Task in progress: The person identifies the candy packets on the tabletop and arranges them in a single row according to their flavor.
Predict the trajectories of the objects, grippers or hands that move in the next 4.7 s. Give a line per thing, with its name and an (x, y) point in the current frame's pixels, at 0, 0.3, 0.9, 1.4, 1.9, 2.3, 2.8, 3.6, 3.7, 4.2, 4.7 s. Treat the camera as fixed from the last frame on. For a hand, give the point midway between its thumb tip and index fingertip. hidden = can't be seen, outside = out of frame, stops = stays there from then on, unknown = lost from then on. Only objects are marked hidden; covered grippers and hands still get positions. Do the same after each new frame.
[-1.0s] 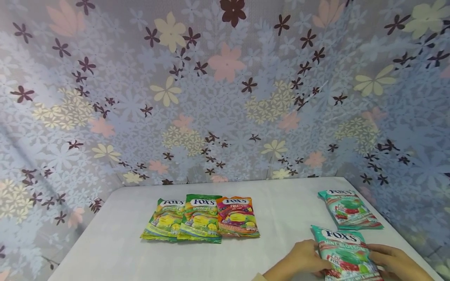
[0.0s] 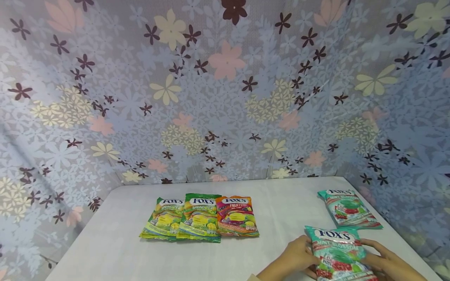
teal Fox's Mint Blossom candy packet: (338, 256) (330, 255) (301, 248) (278, 234) (266, 226) (263, 226) (263, 226) (263, 224) (263, 224) (264, 223) (270, 220)
left hand: (322, 253) (316, 252) (287, 239) (264, 227) (252, 220) (250, 220) (249, 219) (249, 217) (249, 218) (250, 225) (257, 221)
right hand: (362, 247) (354, 245) (322, 232) (301, 220) (287, 213) (285, 212) (284, 212) (285, 210) (285, 210) (285, 210) (288, 208)

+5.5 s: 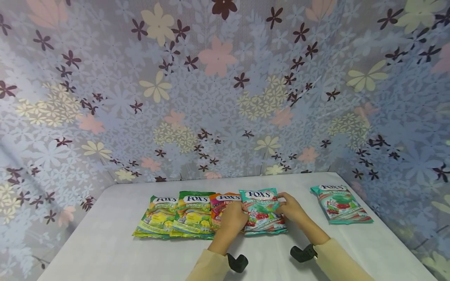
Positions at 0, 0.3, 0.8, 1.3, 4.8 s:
teal Fox's Mint Blossom candy packet: (262, 212) (262, 212) (263, 213) (247, 202) (247, 202)
teal Fox's Mint Blossom candy packet: (340, 205) (340, 205) (340, 205) (340, 205) (318, 223)
left hand: (252, 213) (253, 213) (253, 213) (253, 213) (306, 223)
right hand: (281, 203) (281, 203) (281, 205) (289, 206) (334, 217)

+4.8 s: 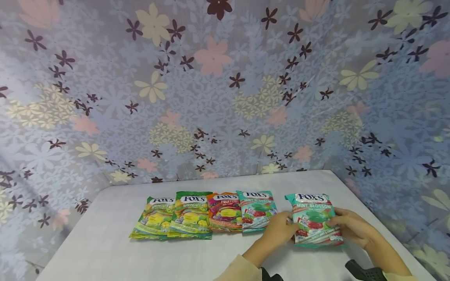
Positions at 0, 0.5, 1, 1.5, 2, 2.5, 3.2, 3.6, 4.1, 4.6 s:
teal Fox's Mint Blossom candy packet: (314, 220) (296, 219) (280, 219) (270, 219) (268, 220) (269, 221) (286, 218) (292, 210) stops
left hand: (302, 220) (283, 220) (266, 218) (257, 215) (255, 216) (256, 217) (274, 218) (280, 216) stops
right hand: (330, 214) (314, 208) (297, 206) (286, 208) (283, 210) (285, 211) (300, 209) (306, 204) (309, 201) (310, 201)

